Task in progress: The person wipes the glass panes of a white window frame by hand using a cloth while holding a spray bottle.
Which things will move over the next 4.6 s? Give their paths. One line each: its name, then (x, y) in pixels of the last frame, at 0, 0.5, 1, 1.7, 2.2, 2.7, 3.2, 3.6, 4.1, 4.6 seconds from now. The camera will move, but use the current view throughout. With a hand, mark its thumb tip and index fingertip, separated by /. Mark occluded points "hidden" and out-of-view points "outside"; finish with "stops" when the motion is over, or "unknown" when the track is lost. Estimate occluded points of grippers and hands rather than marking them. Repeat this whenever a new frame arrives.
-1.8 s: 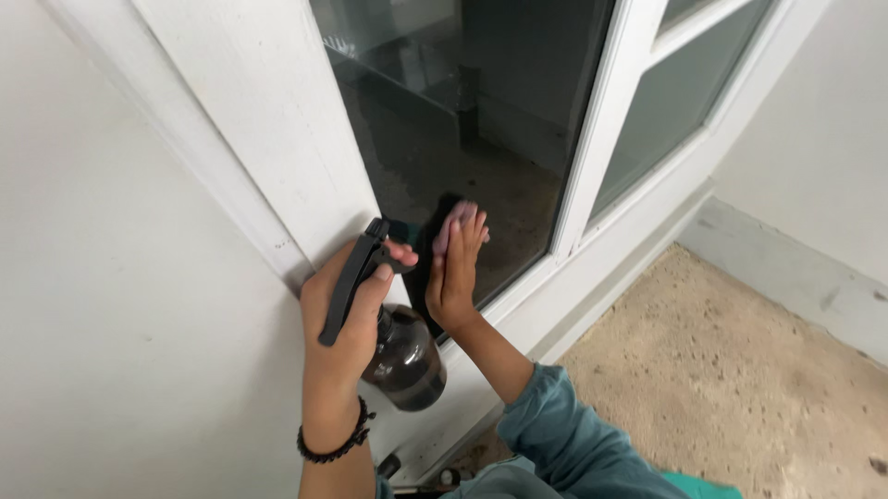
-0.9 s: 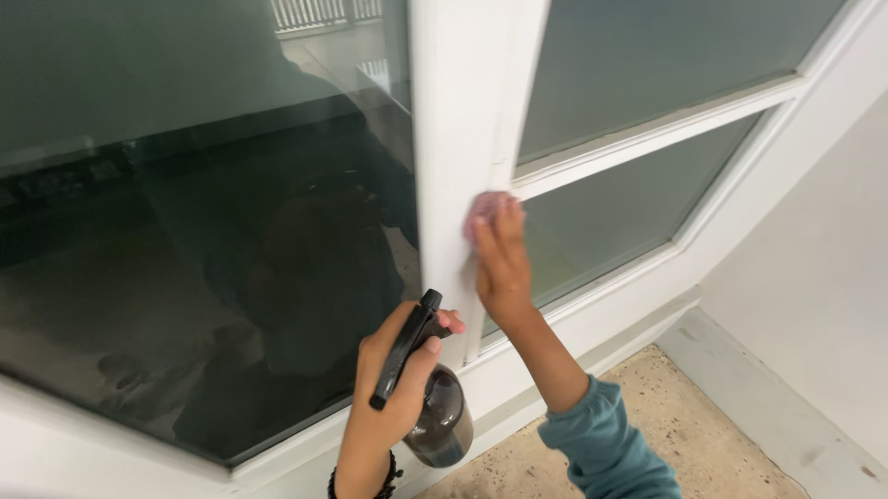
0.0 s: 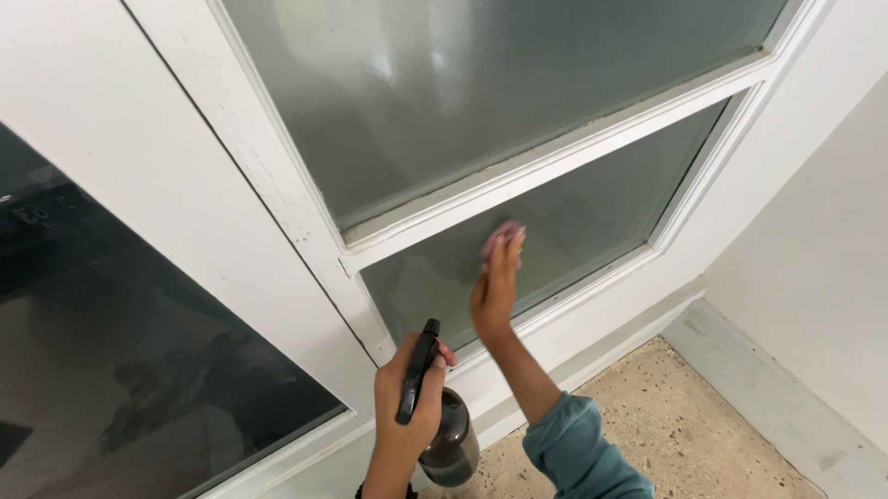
dark spray bottle with black trigger: (447, 416) (448, 410) (408, 382) (405, 365) (469, 349) (493, 350) (439, 388) (391, 440) (354, 471) (358, 465)
pink cloth: (501, 240) (537, 215) (532, 208) (566, 205) (476, 219) (504, 198) (392, 255) (361, 279) (369, 282) (403, 266)
left hand: (434, 359)/(444, 355) (441, 355)/(451, 345) (404, 340)/(415, 328) (405, 331)/(420, 321) (454, 318)/(461, 304) (480, 318)/(485, 301) (419, 354)/(424, 333) (372, 401)/(382, 379) (342, 423)/(353, 404) (343, 419)/(352, 401)
right hand: (490, 264)/(496, 236) (520, 241)/(531, 212) (519, 228)/(532, 199) (550, 220)/(570, 193) (474, 231)/(449, 217) (485, 220)/(495, 190) (385, 278)/(368, 263) (370, 298)/(355, 283) (370, 313)/(351, 277) (398, 291)/(389, 250)

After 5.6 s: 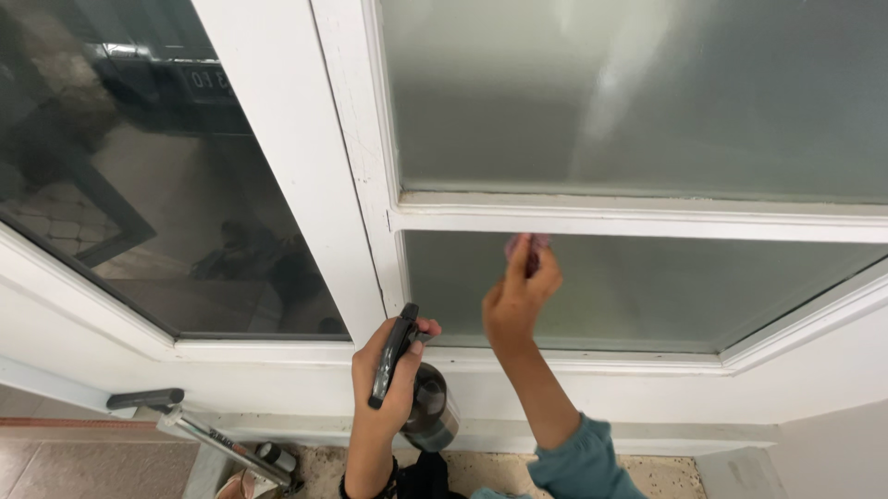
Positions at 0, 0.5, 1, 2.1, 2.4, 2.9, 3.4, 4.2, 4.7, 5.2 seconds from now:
dark spray bottle with black trigger: (423, 390) (446, 390) (524, 386) (655, 393) (654, 395) (639, 393) (616, 388) (611, 385) (646, 371) (639, 373)
pink cloth: (527, 249) (626, 245) (594, 240) (753, 316) (835, 252) (675, 346) (727, 265) (739, 268) (705, 265) (707, 267)
left hand: (414, 344)/(425, 328) (439, 346)/(449, 329) (516, 347)/(522, 331) (653, 354)/(664, 341) (653, 357)/(665, 344) (635, 356)/(647, 342) (611, 350)/(621, 335) (606, 351)/(614, 335) (640, 339)/(653, 326) (638, 339)/(649, 327)
right hand: (506, 276)/(510, 236) (606, 258)/(633, 236) (586, 263)/(606, 240) (732, 317)/(777, 303) (801, 271)/(857, 241) (679, 341)/(702, 331) (685, 289)/(716, 255) (708, 283)/(740, 258) (678, 283)/(691, 256) (679, 282)/(690, 258)

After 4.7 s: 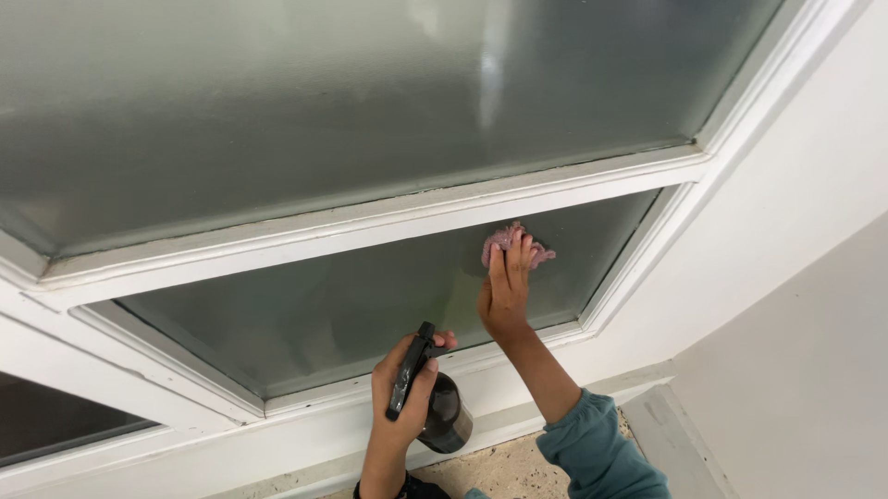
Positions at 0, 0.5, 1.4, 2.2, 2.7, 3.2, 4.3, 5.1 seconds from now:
dark spray bottle with black trigger: (438, 396) (432, 401) (366, 438) (238, 487) outside outside outside (257, 471)
pink cloth: (515, 248) (520, 249) (492, 247) (335, 362) (301, 351) (329, 341) (306, 366) (428, 326)
left hand: (431, 362)/(441, 345) (428, 364)/(438, 347) (359, 399)/(367, 379) (226, 449)/(235, 422) (168, 475)/(180, 448) (154, 492)/(167, 468) (212, 472)/(225, 444) (244, 446)/(255, 419)
right hand: (498, 272)/(497, 244) (502, 269)/(500, 245) (465, 265)/(493, 235) (322, 381)/(297, 375) (300, 375)/(273, 362) (327, 367)/(303, 348) (285, 394)/(292, 363) (398, 343)/(427, 318)

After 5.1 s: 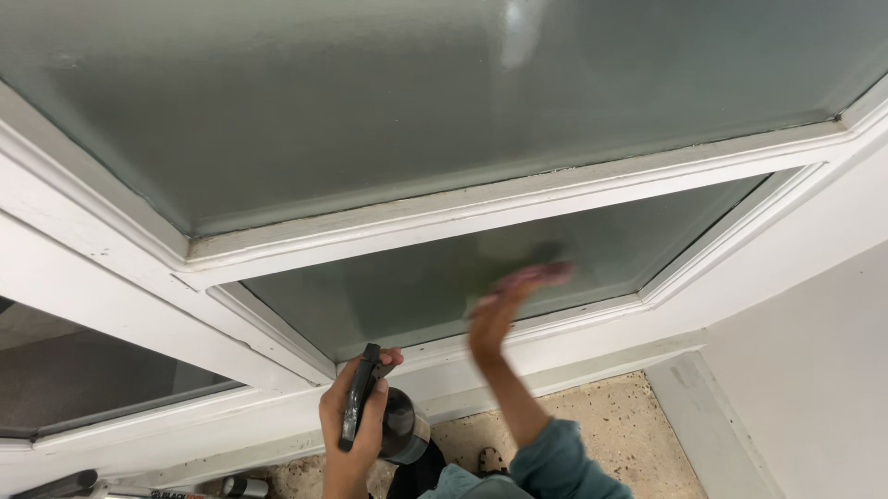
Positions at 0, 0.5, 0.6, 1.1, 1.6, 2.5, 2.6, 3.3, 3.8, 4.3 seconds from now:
dark spray bottle with black trigger: (394, 410) (410, 409) (411, 412) (422, 413) (503, 405) (512, 396) (508, 396) (428, 435) (332, 454) (330, 448)
pink cloth: (533, 279) (646, 270) (644, 272) (568, 259) (765, 202) (647, 288) (633, 287) (545, 305) (438, 325) (544, 286)
left hand: (379, 386)/(385, 360) (397, 381)/(404, 357) (399, 382)/(406, 359) (410, 385)/(418, 360) (496, 373)/(506, 349) (499, 364)/(503, 343) (493, 369)/(499, 346) (409, 410)/(414, 382) (315, 423)/(322, 395) (321, 409)/(332, 386)
right hand: (499, 295)/(533, 271) (620, 270)/(651, 259) (628, 267)/(665, 263) (542, 273)/(578, 252) (740, 211)/(786, 212) (639, 290)/(666, 286) (631, 289)/(659, 282) (531, 309)/(545, 297) (437, 323)/(439, 313) (546, 291)/(546, 286)

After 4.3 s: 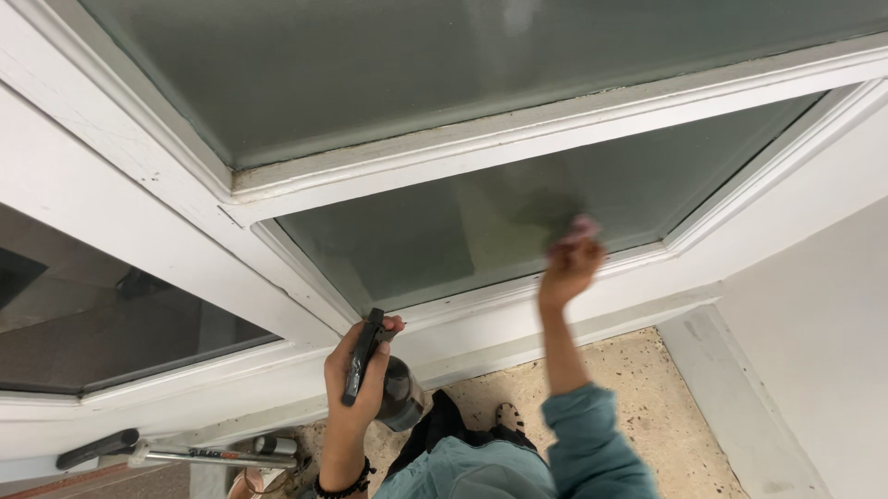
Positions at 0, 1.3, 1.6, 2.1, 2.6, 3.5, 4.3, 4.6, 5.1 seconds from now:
dark spray bottle with black trigger: (393, 380) (373, 388) (369, 389) (372, 379) (363, 378) (404, 358) (428, 338) (404, 368) (361, 409)
pink cloth: (577, 236) (485, 257) (658, 203) (495, 231) (423, 234) (588, 174) (443, 256) (411, 244) (421, 278)
left hand: (382, 346)/(390, 325) (360, 356)/(368, 336) (357, 356)/(366, 337) (359, 349)/(368, 327) (350, 346)/(356, 325) (394, 325)/(403, 305) (414, 311)/(419, 290) (388, 340)/(393, 316) (338, 381)/(340, 357)
right hand: (578, 240)/(579, 235) (475, 250)/(465, 256) (649, 210)/(668, 193) (477, 245)/(494, 218) (407, 258)/(401, 232) (530, 194)/(551, 160) (425, 273)/(415, 254) (401, 273)/(373, 256) (409, 297)/(390, 282)

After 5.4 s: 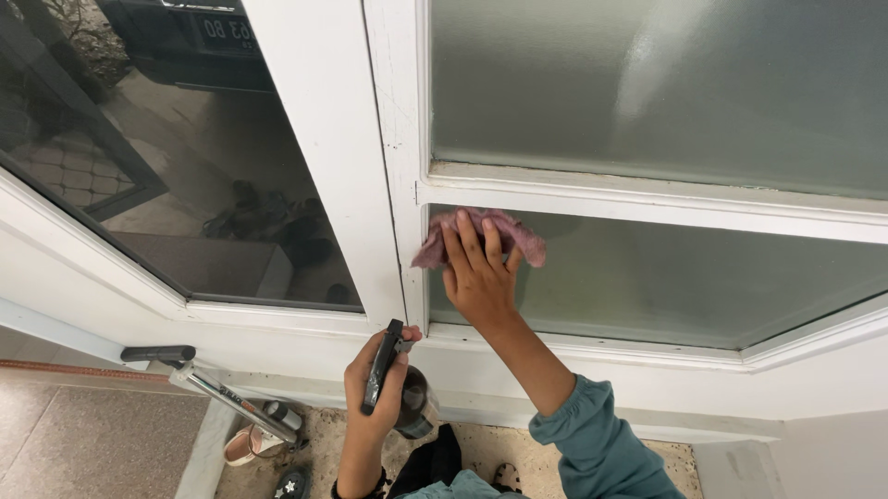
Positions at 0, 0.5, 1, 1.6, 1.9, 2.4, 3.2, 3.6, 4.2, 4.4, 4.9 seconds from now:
dark spray bottle with black trigger: (409, 388) (401, 392) (415, 400) (457, 409) (474, 398) (484, 390) (496, 386) (560, 359) (677, 322) (682, 311) (648, 315)
pink cloth: (480, 236) (472, 251) (477, 296) (749, 339) (670, 337) (704, 343) (641, 336) (821, 292) outside outside outside
left hand: (399, 355)/(408, 335) (398, 356)/(409, 337) (410, 365)/(422, 344) (453, 375)/(468, 356) (474, 362)/(486, 346) (482, 356)/(492, 340) (495, 351)/(506, 333) (559, 327)/(570, 311) (677, 287)/(689, 273) (676, 281)/(687, 268) (646, 285)/(653, 270)
right hand: (450, 263)/(447, 229) (452, 278)/(436, 241) (445, 320)/(447, 287) (766, 333)/(738, 329) (676, 333)/(659, 313) (730, 330)/(696, 320) (678, 320)/(659, 327) (782, 285)/(822, 279) (835, 251)/outside (840, 248)/outside (839, 251)/outside

